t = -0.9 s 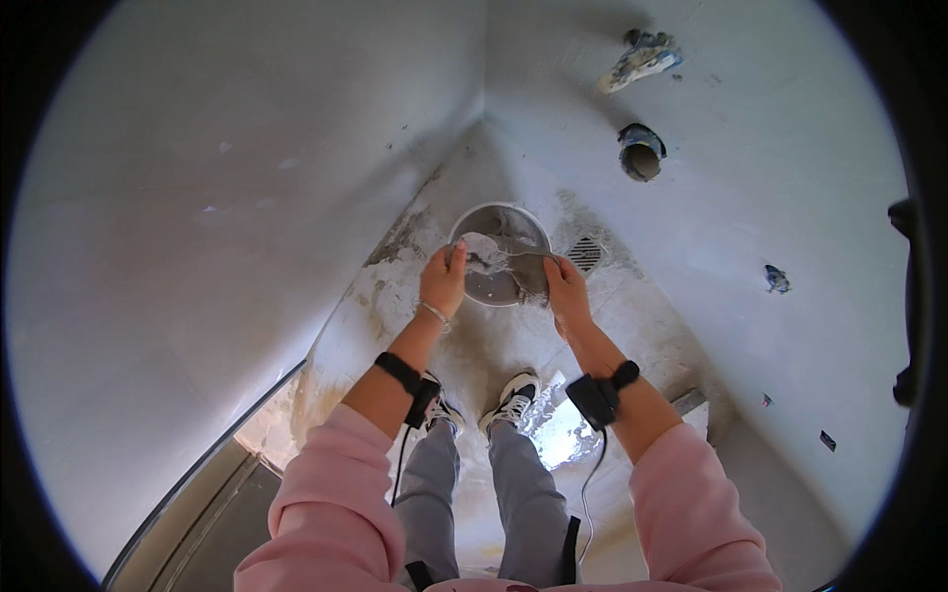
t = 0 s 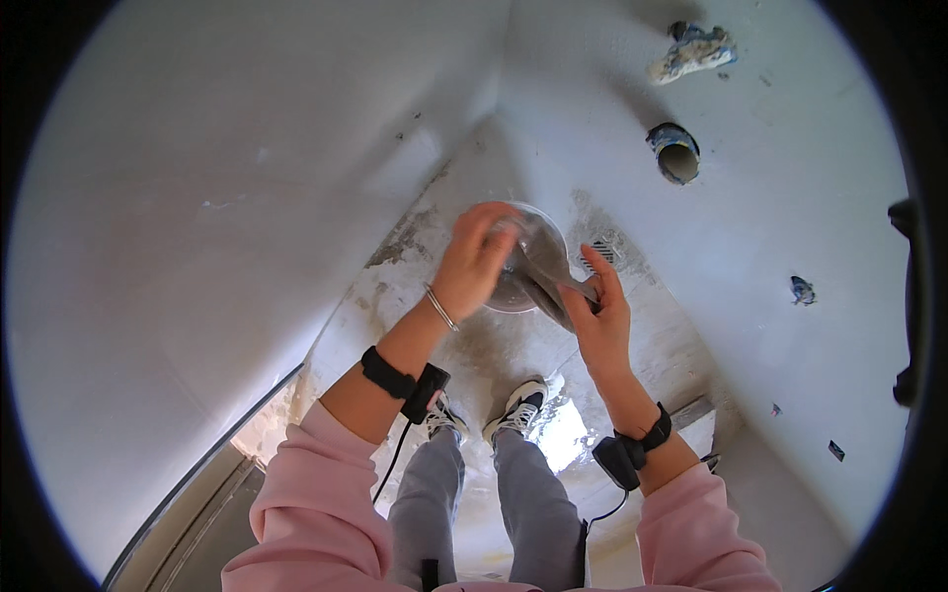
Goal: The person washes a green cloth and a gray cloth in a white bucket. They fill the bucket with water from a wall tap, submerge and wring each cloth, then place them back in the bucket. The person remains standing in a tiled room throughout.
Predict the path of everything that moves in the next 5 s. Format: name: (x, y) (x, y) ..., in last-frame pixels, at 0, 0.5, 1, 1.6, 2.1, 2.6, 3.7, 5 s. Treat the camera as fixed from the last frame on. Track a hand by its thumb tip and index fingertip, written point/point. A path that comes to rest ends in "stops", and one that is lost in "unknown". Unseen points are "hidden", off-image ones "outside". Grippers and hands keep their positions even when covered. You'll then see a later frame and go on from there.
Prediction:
gray cloth: (542, 272) (651, 372) (520, 256) (511, 306) (501, 289) (513, 265) (537, 282) (519, 274)
left hand: (516, 237)/(515, 219) (567, 298)/(546, 242) (508, 269)/(484, 243) (516, 355)/(507, 301) (468, 240)/(504, 236) (528, 252)/(514, 243) (491, 276)/(495, 270) (484, 294)/(469, 268)
right hand: (568, 287)/(571, 267) (724, 392)/(693, 346) (544, 284)/(560, 266) (530, 252)/(507, 260) (541, 294)/(503, 289) (491, 308)/(514, 269) (565, 302)/(546, 294) (561, 302)/(539, 307)

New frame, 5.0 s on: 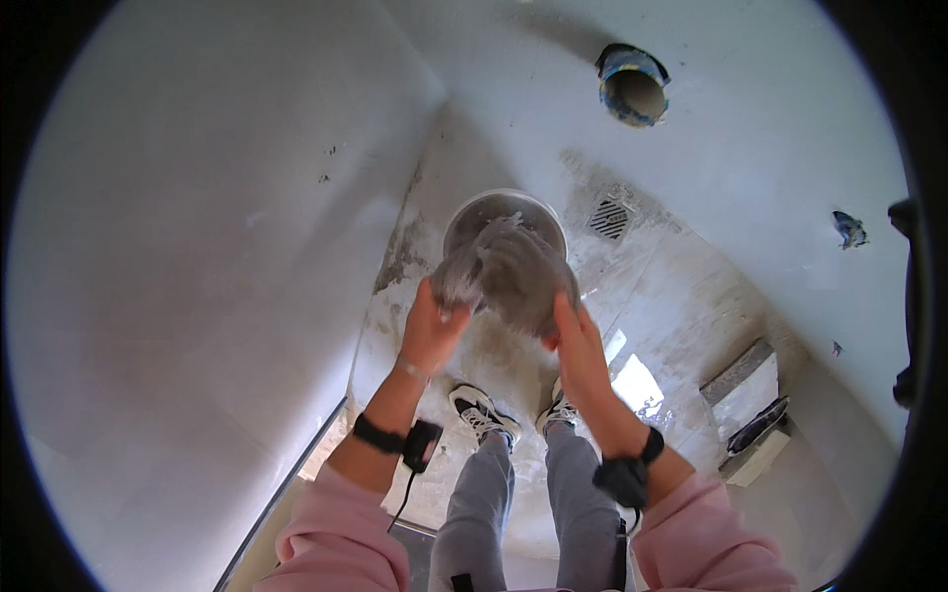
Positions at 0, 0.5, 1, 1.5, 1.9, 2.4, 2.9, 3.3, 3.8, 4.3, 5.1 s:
gray cloth: (507, 275) (508, 264) (495, 254) (440, 309) (476, 313) (478, 271) (497, 305) (505, 299) (495, 299) (507, 352) (525, 314)
left hand: (474, 307)/(454, 281) (492, 282)/(465, 250) (492, 271)/(479, 250) (416, 365)/(391, 298) (430, 277)/(462, 260) (491, 239)/(469, 229) (505, 332)/(500, 299) (498, 310)/(478, 294) (471, 280)/(469, 268) (475, 286)/(516, 293) (555, 277)/(538, 293)
right hand: (558, 298)/(539, 306) (548, 329)/(538, 310) (556, 313)/(545, 307) (504, 275)/(488, 276) (509, 318)/(479, 310) (487, 321)/(505, 265) (548, 288)/(535, 255) (532, 276)/(541, 266) (512, 290)/(532, 263) (523, 411)/(512, 404) (498, 398)/(497, 395)

